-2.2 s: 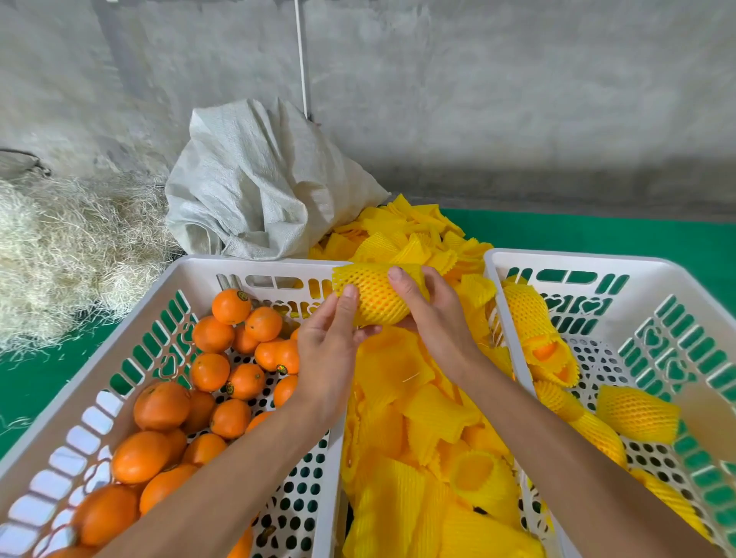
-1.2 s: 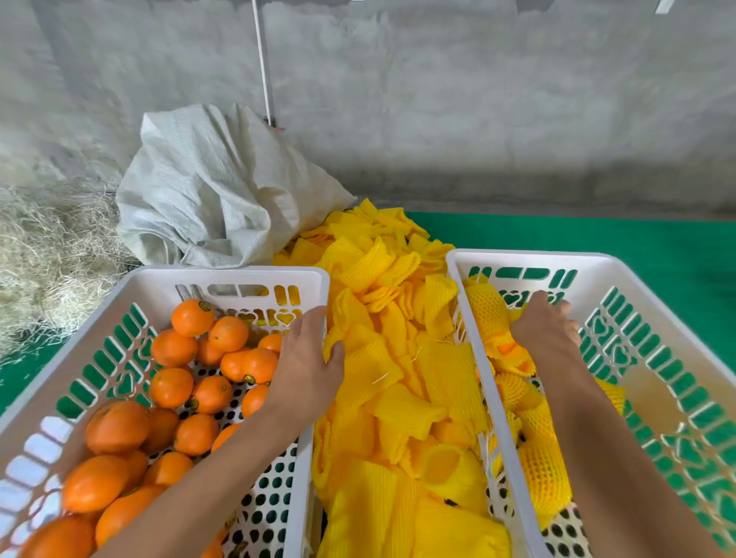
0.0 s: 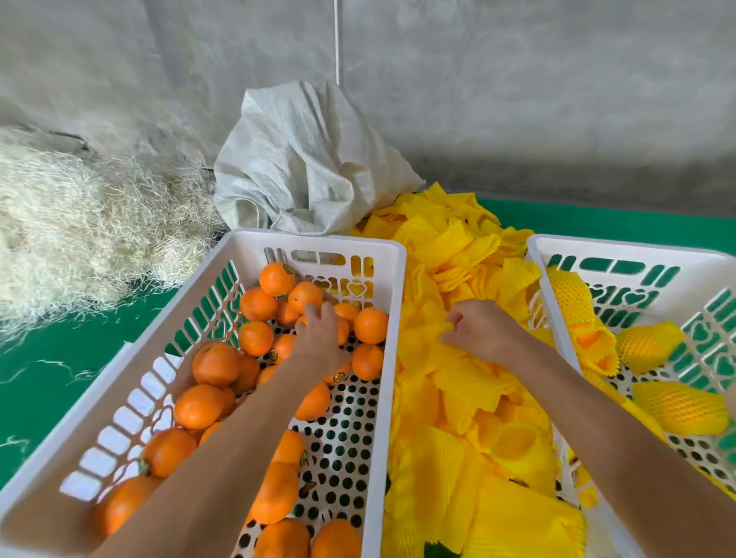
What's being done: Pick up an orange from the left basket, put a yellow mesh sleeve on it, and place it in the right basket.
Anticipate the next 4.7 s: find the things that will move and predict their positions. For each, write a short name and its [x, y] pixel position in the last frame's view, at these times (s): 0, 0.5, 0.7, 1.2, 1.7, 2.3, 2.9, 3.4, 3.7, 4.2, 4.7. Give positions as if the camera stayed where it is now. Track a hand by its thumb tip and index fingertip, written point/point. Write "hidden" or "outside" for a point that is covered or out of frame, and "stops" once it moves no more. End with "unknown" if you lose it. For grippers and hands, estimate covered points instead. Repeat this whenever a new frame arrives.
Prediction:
orange: [335, 330] [335, 333] [339, 280] [416, 281] [389, 276] [460, 280] [396, 259] [411, 282] [421, 289] [405, 280] [409, 278]
yellow mesh sleeve: [430, 328] [424, 314] [429, 304] [438, 261] [431, 264] [437, 307] [439, 263] [422, 257] [443, 245] [416, 251] [417, 249]
left hand: [350, 358]/[331, 323] [348, 350]/[320, 336] [369, 289]/[333, 273] [420, 267]/[422, 255] [418, 271]/[397, 256] [468, 285]/[461, 277] [423, 264]/[384, 253] [445, 306]/[404, 240] [438, 321]/[421, 240] [439, 289]/[401, 257] [433, 308]/[404, 257]
right hand: [440, 338]/[447, 324] [436, 300]/[436, 292] [445, 282]/[453, 282] [442, 250]/[437, 248] [434, 266]/[435, 268] [438, 283]/[448, 265] [454, 248]/[458, 256] [436, 266]/[438, 240] [448, 256]/[455, 259] [430, 263]/[434, 257] [436, 266]/[429, 253]

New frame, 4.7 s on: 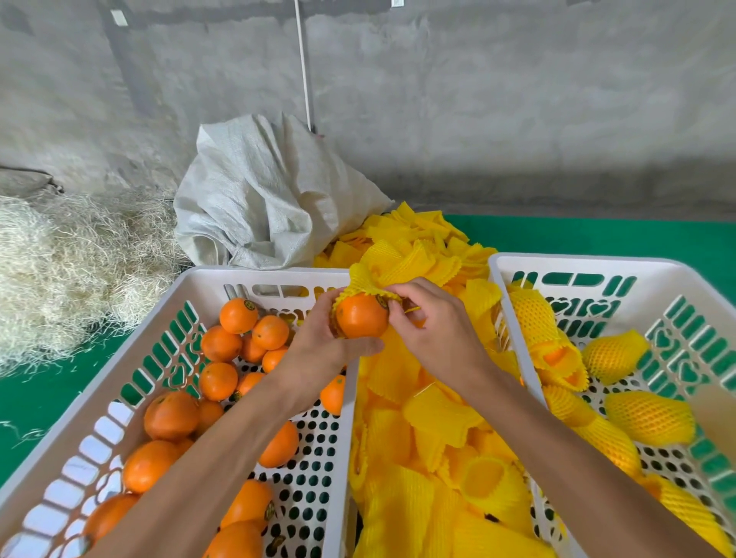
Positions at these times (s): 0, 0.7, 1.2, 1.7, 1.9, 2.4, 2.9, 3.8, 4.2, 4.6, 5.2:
orange: [361, 316] [358, 306] [345, 304] [339, 293] [342, 290] [421, 278] [544, 276] [528, 276] stops
yellow mesh sleeve: [368, 285] [357, 289] [341, 290] [340, 288] [342, 285] [421, 276] [544, 273] [525, 277] stops
orange: [308, 367] [308, 367] [308, 367] [308, 367] [308, 367] [308, 367] [308, 367] [308, 367] [308, 367] [308, 373] [341, 300]
yellow mesh sleeve: hidden hidden hidden hidden hidden hidden hidden hidden [401, 357] [406, 349] [401, 314]
left hand: [389, 344]/[360, 290] [377, 315]/[362, 280] [354, 298]/[327, 284] [345, 307]/[347, 302] [358, 309]/[325, 282] [405, 354]/[398, 279] [402, 369]/[400, 349] [396, 363]/[388, 326] [313, 369]/[314, 360] [324, 394]/[302, 344] [373, 297]/[343, 278]
right hand: [391, 299]/[385, 285] [387, 311]/[386, 279] [372, 314]/[378, 284] [379, 321]/[376, 302] [367, 319]/[376, 292] [393, 289]/[436, 251] [518, 290]/[577, 267] [388, 377]/[400, 321] [395, 362]/[397, 338] [395, 363]/[398, 339] [412, 314]/[420, 297]

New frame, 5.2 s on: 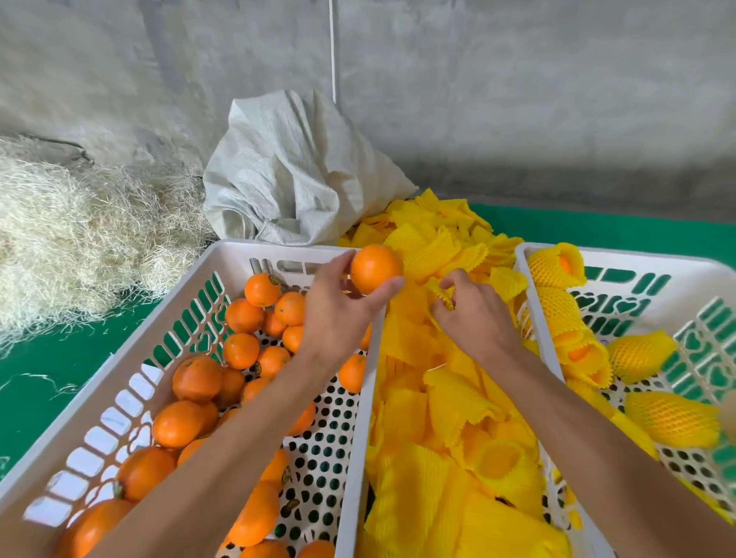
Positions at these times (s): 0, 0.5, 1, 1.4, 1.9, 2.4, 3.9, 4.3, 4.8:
orange: [376, 269] [431, 298] [378, 285] [382, 294] [381, 287] [381, 285] [386, 278] [364, 276] [444, 247]
yellow mesh sleeve: [423, 297] [421, 333] [414, 276] [395, 276] [386, 263] [379, 261] [386, 270] [367, 270] [441, 243]
left hand: [400, 276]/[370, 256] [434, 298]/[435, 291] [403, 293]/[368, 277] [415, 311]/[377, 260] [402, 295]/[369, 256] [402, 293]/[375, 266] [399, 291]/[387, 274] [377, 271]/[370, 273] [433, 338]/[407, 261]
right hand: [434, 297]/[444, 282] [419, 302]/[429, 286] [424, 267]/[427, 277] [406, 284]/[406, 272] [418, 283]/[416, 271] [411, 291]/[410, 263] [410, 292]/[416, 253] [404, 295]/[401, 266] [424, 267]/[466, 221]

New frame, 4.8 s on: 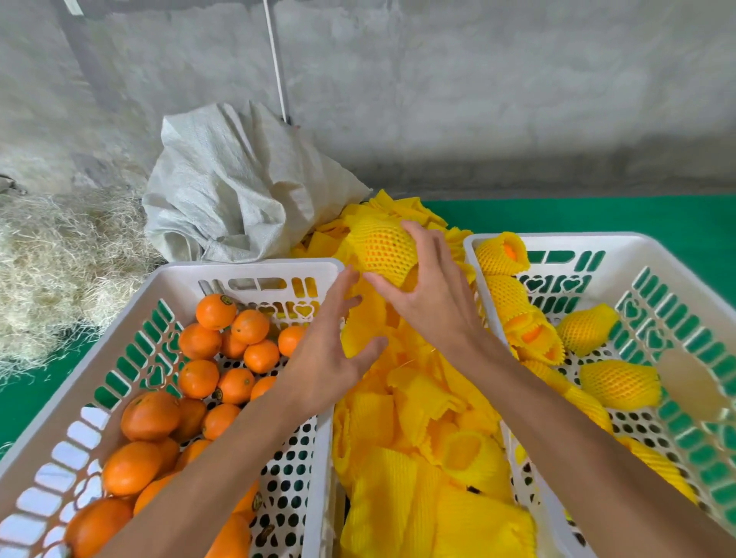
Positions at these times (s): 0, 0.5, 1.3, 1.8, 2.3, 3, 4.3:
orange: [384, 250] [511, 254] [500, 258] stops
yellow mesh sleeve: [382, 246] [508, 252] [497, 258] stops
orange: [265, 389] [265, 389] [265, 389] [265, 389] [265, 389] [265, 389] [377, 313]
yellow mesh sleeve: hidden [382, 345] [383, 362] [367, 290] [347, 284] [370, 294] [369, 295]
left hand: [388, 340]/[354, 267] [384, 347]/[382, 319] [381, 346]/[380, 333] [375, 317]/[366, 299] [339, 290]/[345, 287] [313, 289]/[322, 300] [403, 334]/[383, 288]
right hand: [371, 271]/[407, 221] [499, 238]/[536, 238] [385, 397]/[411, 377] [375, 277]/[382, 271] [352, 304]/[361, 290] [388, 287]/[395, 282] [382, 302]/[398, 295]

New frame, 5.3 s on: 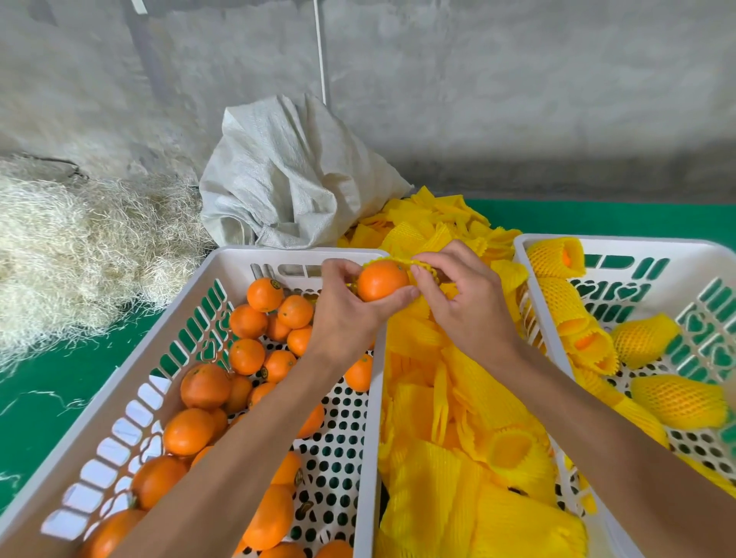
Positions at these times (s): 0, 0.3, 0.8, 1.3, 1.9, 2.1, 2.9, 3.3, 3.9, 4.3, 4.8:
yellow mesh sleeve: [408, 260] [400, 260] [390, 263] [398, 257] [376, 256] [387, 260] [391, 271] [373, 266] [370, 267] [385, 277] [390, 275]
left hand: [416, 291]/[365, 270] [425, 309]/[398, 265] [411, 298]/[377, 275] [410, 291]/[393, 260] [391, 272]/[368, 250] [406, 293]/[389, 263] [406, 293]/[391, 265] [379, 279]/[369, 265] [377, 276]/[361, 267] [405, 296]/[364, 255] [400, 303]/[364, 252]
right hand: [421, 265]/[419, 257] [409, 271]/[408, 251] [420, 273]/[414, 261] [419, 279]/[414, 262] [407, 286]/[404, 264] [416, 282]/[414, 266] [417, 285]/[411, 261] [406, 287]/[401, 265] [405, 290]/[400, 265] [407, 294]/[404, 271] [395, 296]/[408, 249]

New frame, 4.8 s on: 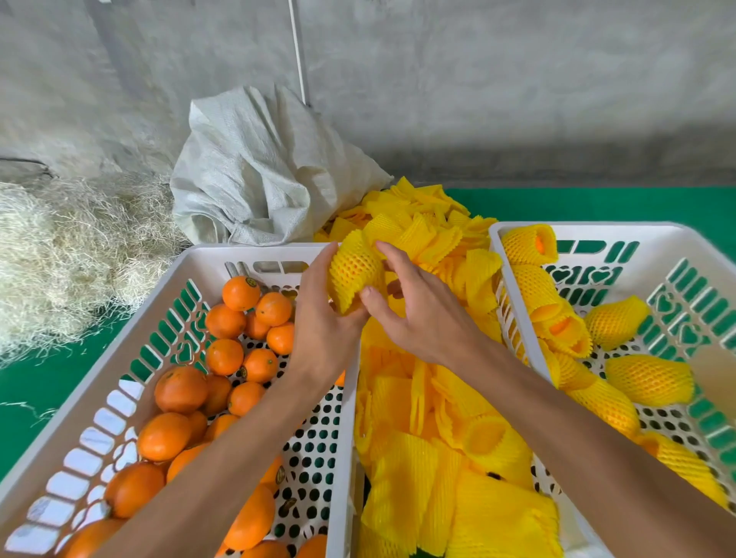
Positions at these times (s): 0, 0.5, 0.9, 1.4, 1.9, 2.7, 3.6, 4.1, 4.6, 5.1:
orange: [355, 273] [405, 250] [539, 246] [611, 367] stops
yellow mesh sleeve: [355, 269] [401, 247] [535, 243] [608, 366] stops
orange: [336, 368] [336, 368] [336, 368] [336, 368] [336, 368] [336, 368] [336, 368] [340, 366] [315, 313] [375, 280]
yellow mesh sleeve: hidden hidden hidden [430, 323] [415, 332] [367, 270] [385, 292] [399, 281] [396, 283] [402, 267]
left hand: [373, 297]/[335, 246] [406, 327]/[366, 248] [407, 332]/[411, 296] [405, 329]/[410, 309] [403, 328]/[409, 314] [359, 272]/[374, 293] [361, 275]/[388, 280] [348, 365]/[347, 335] [322, 327]/[315, 282] [387, 289]/[367, 252]
right hand: [367, 290]/[379, 241] [400, 275]/[413, 213] [525, 264]/[561, 228] [431, 304]/[454, 296] [421, 340]/[430, 328] [376, 284]/[386, 278] [396, 251]/[384, 266] [425, 248]/[419, 256] [420, 248]/[403, 258] [415, 244]/[416, 278]

